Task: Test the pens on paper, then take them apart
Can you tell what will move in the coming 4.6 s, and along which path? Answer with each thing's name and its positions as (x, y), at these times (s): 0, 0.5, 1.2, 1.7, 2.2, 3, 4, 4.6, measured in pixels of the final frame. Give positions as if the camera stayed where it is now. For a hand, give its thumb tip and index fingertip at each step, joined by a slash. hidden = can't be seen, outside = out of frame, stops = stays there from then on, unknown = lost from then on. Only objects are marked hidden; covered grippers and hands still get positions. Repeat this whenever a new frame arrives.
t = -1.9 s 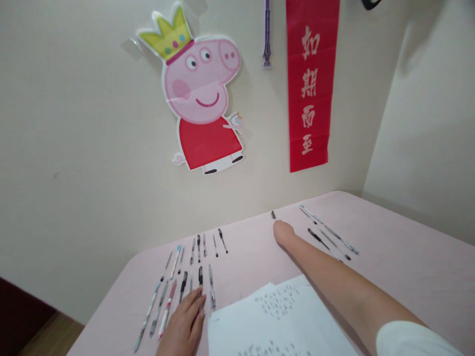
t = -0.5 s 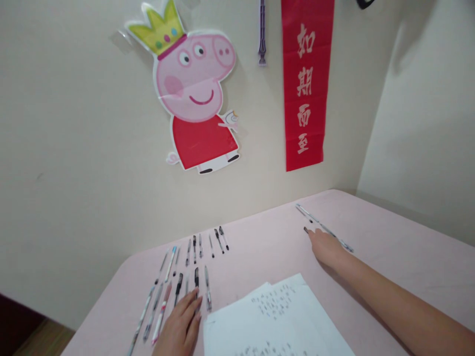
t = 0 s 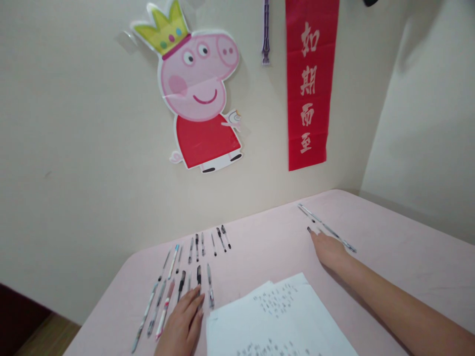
black-capped clear pen: (311, 232) (272, 254) (220, 282) stops
gray pen with black end: (307, 214) (307, 214) (307, 214) (307, 214) (301, 209) (225, 267) (228, 278) (228, 278)
white pen with blue tip: (311, 214) (311, 214) (311, 214) (311, 214) (311, 214) (311, 214) (308, 211) (272, 223)

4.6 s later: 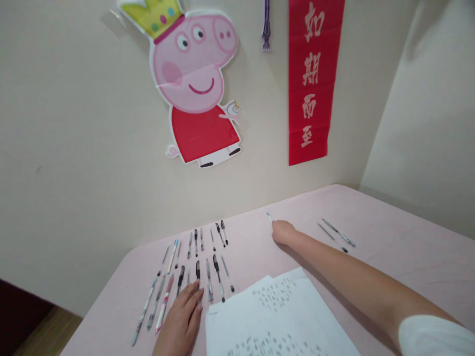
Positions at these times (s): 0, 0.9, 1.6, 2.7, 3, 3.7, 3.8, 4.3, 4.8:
white pen with blue tip: (271, 219) (230, 257) (234, 266) stops
gray pen with clear barrel: (332, 237) (332, 237) (323, 228) (242, 262) stops
clear gray pen: (340, 233) (340, 233) (340, 233) (340, 233) (340, 233) (296, 225) (278, 227) (229, 230) (229, 227)
right hand: (275, 234)/(274, 228) (240, 279)/(235, 263) (335, 240)/(327, 235) (244, 268)/(242, 256) (297, 231)/(297, 224) (298, 238)/(294, 237) (282, 239)/(277, 237) (238, 238)/(235, 235) (235, 235)/(233, 233)

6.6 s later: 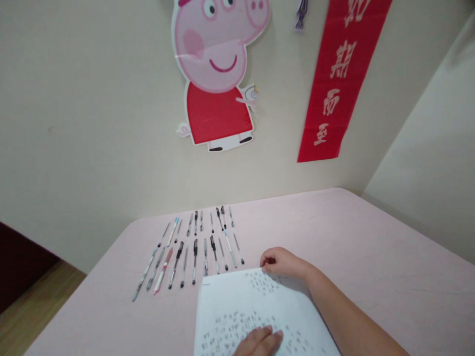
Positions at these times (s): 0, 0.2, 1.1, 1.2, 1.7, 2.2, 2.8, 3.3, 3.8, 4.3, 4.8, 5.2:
gray pen with clear barrel: (238, 248) (238, 248) (238, 248) (238, 248) (237, 242) (244, 254) (246, 279) (240, 285) (246, 288) (244, 292) (245, 293) (248, 284)
small black pen end cap: (243, 262) (243, 262) (243, 262) (243, 262) hidden hidden (256, 297) (238, 304) (243, 312) (239, 316) (239, 317) (244, 305)
right hand: (266, 270)/(262, 270) (264, 272)/(261, 273) (252, 255)/(251, 259) (248, 251)/(248, 254) (238, 250)/(241, 248) (247, 257)/(249, 261) (245, 281)/(253, 285) (254, 249)/(250, 259) (251, 252)/(251, 263) (250, 253)/(251, 264) (250, 254)/(253, 263) (254, 248)/(252, 254)

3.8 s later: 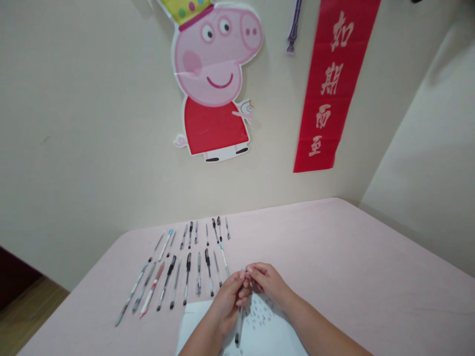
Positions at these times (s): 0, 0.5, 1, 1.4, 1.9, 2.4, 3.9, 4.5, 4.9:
gray pen with clear barrel: (240, 311) (238, 315) (239, 315) (243, 305) (246, 305) (249, 302) (237, 266) stops
small black pen end cap: (237, 339) (233, 344) (233, 345) (238, 331) (242, 332) (246, 336) (255, 265) stops
left hand: (248, 272)/(246, 281) (248, 273)/(246, 283) (251, 276)/(248, 285) (252, 277)/(253, 284) (253, 274)/(251, 286) (255, 278)/(255, 287) (232, 266)/(233, 262) (232, 265)/(233, 265) (231, 265)/(232, 266)
right hand: (247, 268)/(247, 280) (245, 270)/(247, 281) (246, 271)/(249, 280) (249, 264)/(248, 270) (248, 265)/(247, 276) (259, 254)/(255, 259) (256, 259)/(260, 275) (255, 261)/(257, 272) (254, 261)/(257, 272)

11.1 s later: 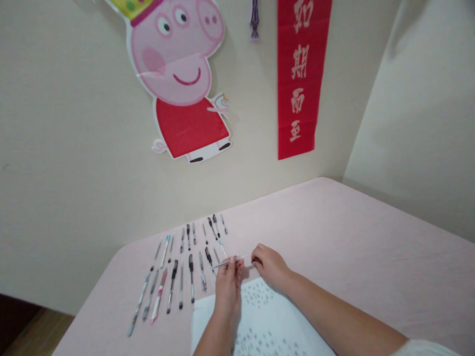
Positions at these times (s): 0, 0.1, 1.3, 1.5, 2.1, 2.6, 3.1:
gray pen with clear barrel: (229, 263) (230, 263) (230, 261) (233, 261) (248, 264) (257, 267) (253, 257)
thin black ink refill: hidden hidden (261, 238) (258, 244) (253, 250) stops
left hand: (235, 257)/(236, 259) (235, 257)/(236, 259) (227, 259)/(229, 260) (234, 257)/(235, 261) (245, 261)/(244, 258) (262, 274)/(263, 280) (263, 278)/(266, 282)
right hand: (256, 262)/(252, 263) (256, 261)/(250, 259) (276, 233)/(278, 236) (274, 237)/(275, 241) (254, 265)/(251, 265) (269, 265)/(266, 267) (262, 258)/(262, 252)

